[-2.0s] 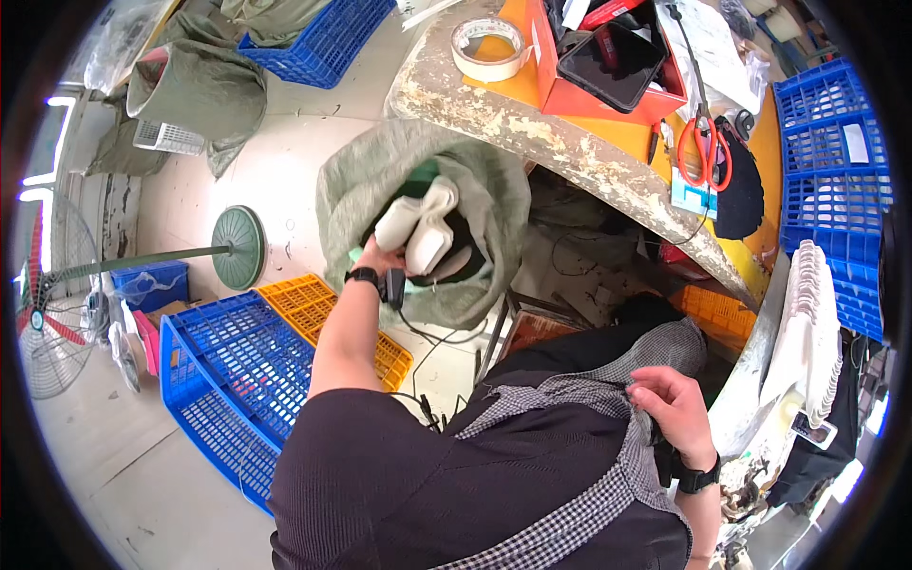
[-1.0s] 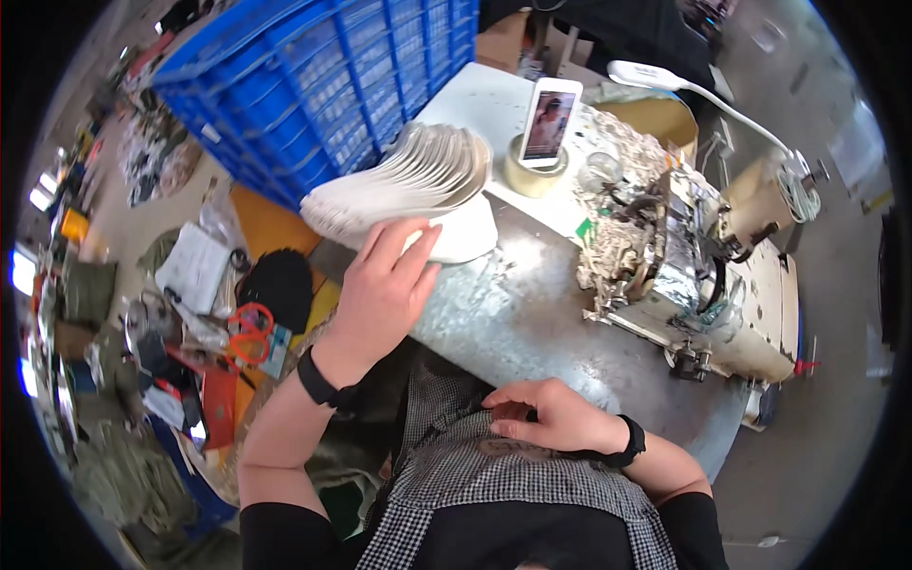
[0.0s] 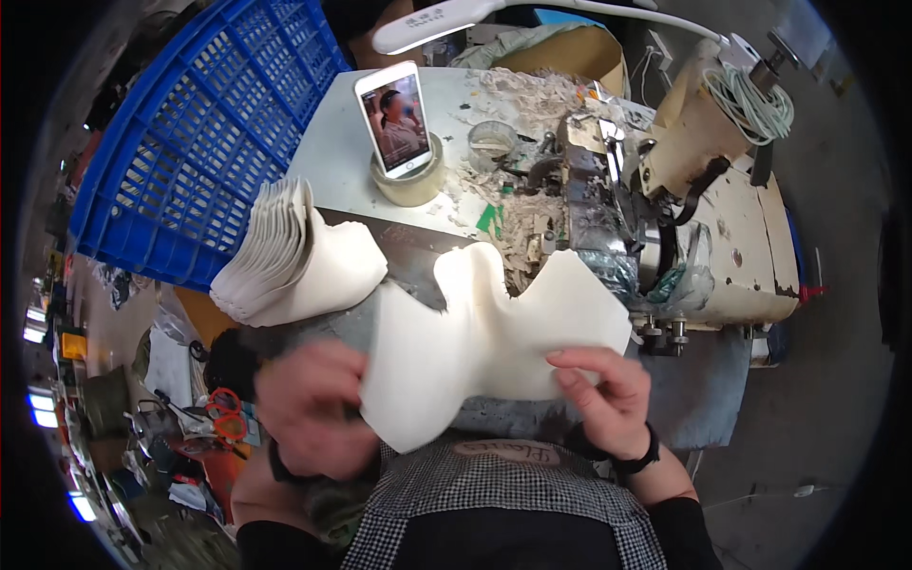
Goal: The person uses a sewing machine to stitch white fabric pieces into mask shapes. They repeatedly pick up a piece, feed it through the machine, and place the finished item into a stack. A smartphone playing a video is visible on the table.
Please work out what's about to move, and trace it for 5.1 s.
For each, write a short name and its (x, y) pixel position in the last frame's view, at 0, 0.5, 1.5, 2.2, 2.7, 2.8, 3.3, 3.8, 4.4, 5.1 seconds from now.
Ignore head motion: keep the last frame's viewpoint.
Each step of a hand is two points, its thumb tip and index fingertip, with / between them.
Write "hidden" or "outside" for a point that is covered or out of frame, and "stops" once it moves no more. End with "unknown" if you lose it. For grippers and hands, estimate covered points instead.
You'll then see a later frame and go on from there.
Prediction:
white fabric piece: (482, 336) (521, 344) (547, 351) (607, 367) (558, 353) (539, 353) (473, 257) (483, 246) (511, 261) (575, 299)
left hand: (376, 404)/(367, 396) (578, 258)/(569, 259) (596, 241)/(578, 243) (621, 307)/(619, 289) (613, 304)/(602, 294) (604, 302)/(592, 293) (573, 231)/(569, 222) (579, 221)/(577, 215) (605, 229)/(599, 217) (609, 237)/(603, 221)
right hand: (564, 378)/(551, 358) (628, 349)/(622, 325) (649, 322)/(647, 295) (701, 325)/(702, 308) (652, 384)/(653, 362) (622, 390)/(619, 364) (568, 345)/(570, 292) (566, 326)/(570, 278) (607, 322)/(603, 289) (658, 306)/(657, 285)

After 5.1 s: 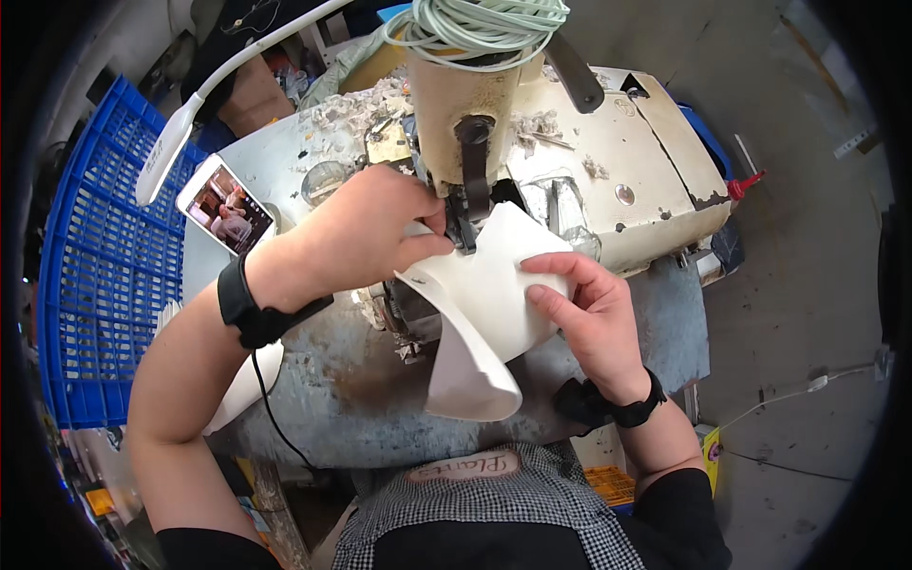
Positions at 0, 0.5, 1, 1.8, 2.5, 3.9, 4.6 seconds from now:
white fabric piece: (477, 296) (483, 282) (519, 268) (513, 364) (485, 347) (512, 330) (488, 371)
left hand: (439, 248)/(430, 232) (436, 250)/(421, 246) (451, 254)/(432, 265) (495, 336)/(506, 352) (473, 302)/(457, 329) (448, 329)/(456, 300) (442, 342)/(447, 326)
right hand: (532, 295)/(523, 271) (556, 270)/(538, 245) (579, 203)/(549, 181) (612, 407)/(601, 384) (555, 373)/(549, 343) (584, 378)/(583, 356) (535, 466)/(519, 442)

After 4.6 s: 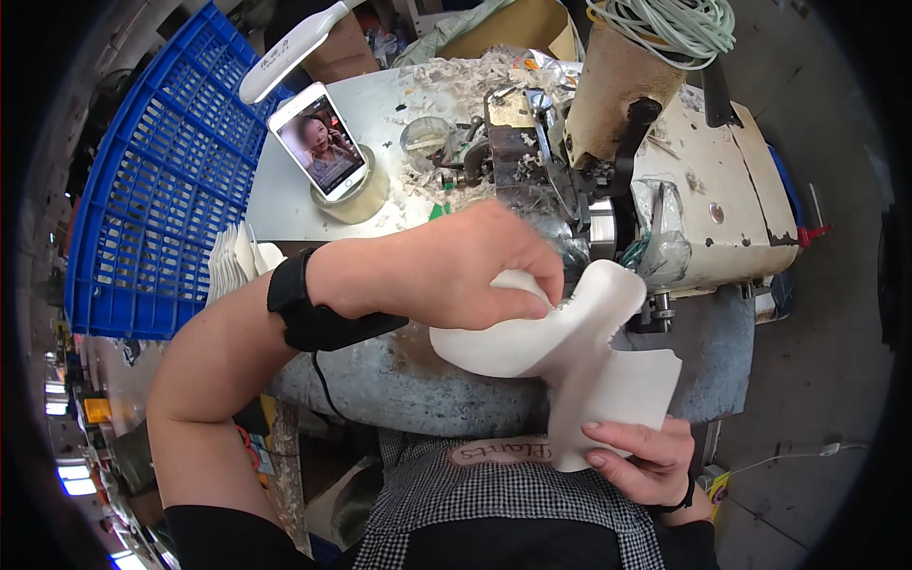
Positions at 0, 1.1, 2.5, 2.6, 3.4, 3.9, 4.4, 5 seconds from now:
white fabric piece: (577, 349) (521, 263) (585, 280) (587, 281) (620, 263) (647, 236) (737, 280) (602, 350)
left hand: (543, 310)/(547, 297) (511, 205)/(507, 194) (550, 212)/(545, 204) (551, 212)/(544, 202) (542, 220)/(522, 239) (570, 225)/(557, 249) (603, 330)/(589, 327) (502, 267)/(476, 290)
right hand: (592, 455)/(588, 427) (471, 422)/(468, 320) (556, 373)/(573, 340) (573, 356)/(583, 332) (667, 322)/(661, 294) (712, 270)/(706, 242) (766, 364)/(777, 345) (575, 430)/(586, 423)

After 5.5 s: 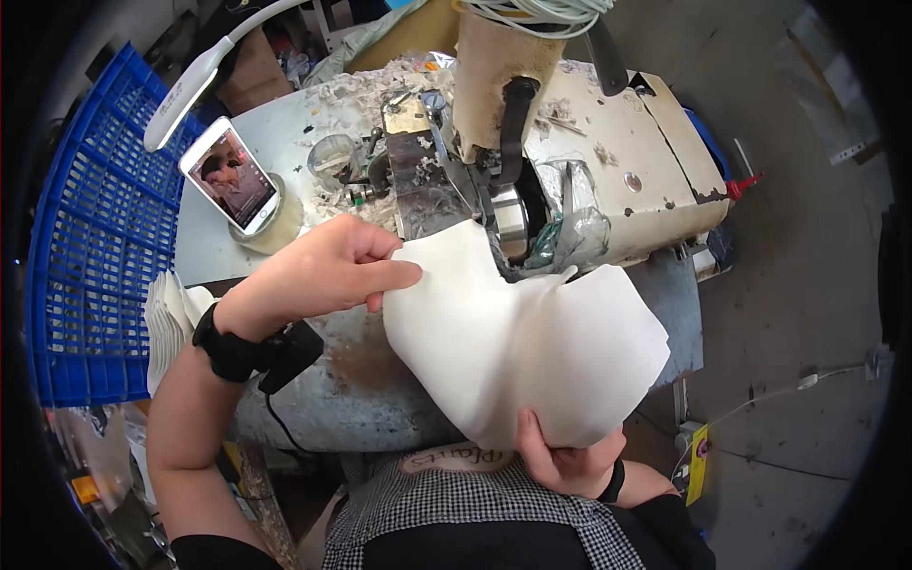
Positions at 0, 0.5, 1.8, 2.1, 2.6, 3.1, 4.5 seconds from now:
white fabric piece: (520, 335) (554, 314) (706, 319) (660, 293) (654, 297) stops
white fabric piece: (201, 301) (201, 301) (201, 301) (201, 301) (233, 325) (277, 338) (434, 354)
left hand: (419, 273)/(386, 295) (476, 250)/(447, 271) (617, 434)/(657, 384) (399, 346)/(402, 310) (226, 375)/(212, 351) (230, 394)/(212, 388) (442, 267)/(432, 269)
right hand: (526, 414)/(538, 398) (559, 389)/(577, 378) (667, 351)/(667, 334) (646, 312)/(640, 299) (568, 378)/(558, 369) (395, 459)/(358, 391) (526, 329)/(519, 301)

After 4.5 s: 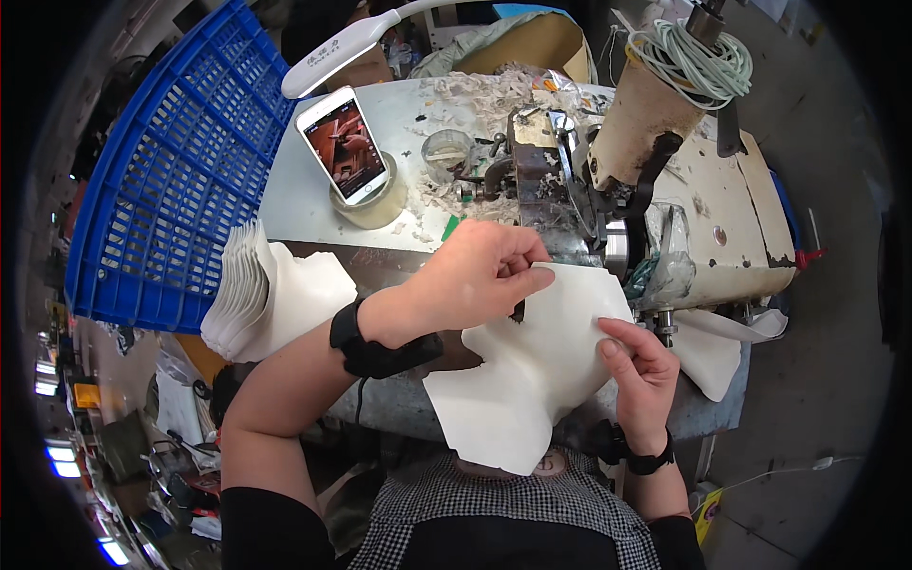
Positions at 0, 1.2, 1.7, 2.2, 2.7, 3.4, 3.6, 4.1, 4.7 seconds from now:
white fabric piece: (524, 356) (529, 345) (600, 338) (628, 362) (560, 352) (478, 261) (498, 262) (542, 290) (578, 291)
left hand: (545, 278)/(533, 278) (552, 239)/(534, 241) (577, 240)/(562, 246) (597, 345)/(592, 314) (559, 316)/(554, 299) (523, 221)/(519, 204) (543, 217)/(536, 201) (559, 229)/(552, 208) (567, 227)/(558, 213)
right hand: (603, 351)/(602, 323) (608, 314)/(605, 285) (662, 287)/(654, 269) (712, 323)/(710, 311) (627, 377)/(620, 356) (527, 359)/(537, 289) (546, 339)/(561, 277) (589, 331)/(590, 290) (629, 310)/(625, 280)

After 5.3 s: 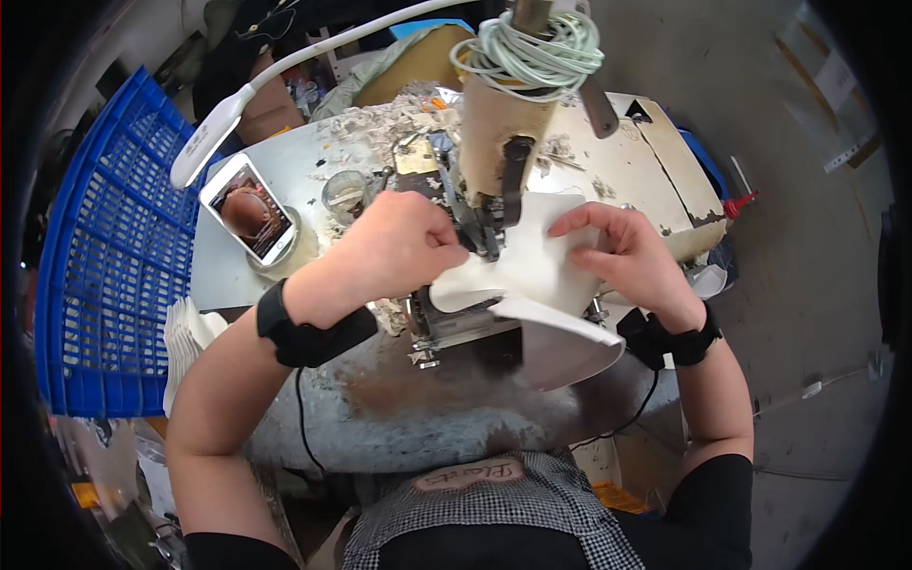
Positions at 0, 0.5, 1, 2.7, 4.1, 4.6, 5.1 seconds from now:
white fabric piece: (524, 282) (561, 267) (589, 269) (510, 327) (415, 318) (483, 310) (524, 282)
left hand: (460, 254)/(443, 255) (479, 250)/(459, 250) (509, 279)/(469, 309) (464, 316)/(454, 297) (421, 252)/(417, 243) (465, 252)/(458, 240) (464, 252)/(443, 261)
right hand: (583, 259)/(560, 240) (598, 220)/(569, 207) (644, 211)/(621, 196) (572, 389)/(575, 357) (446, 491)/(422, 355) (503, 450)/(582, 307) (567, 345)/(570, 313)

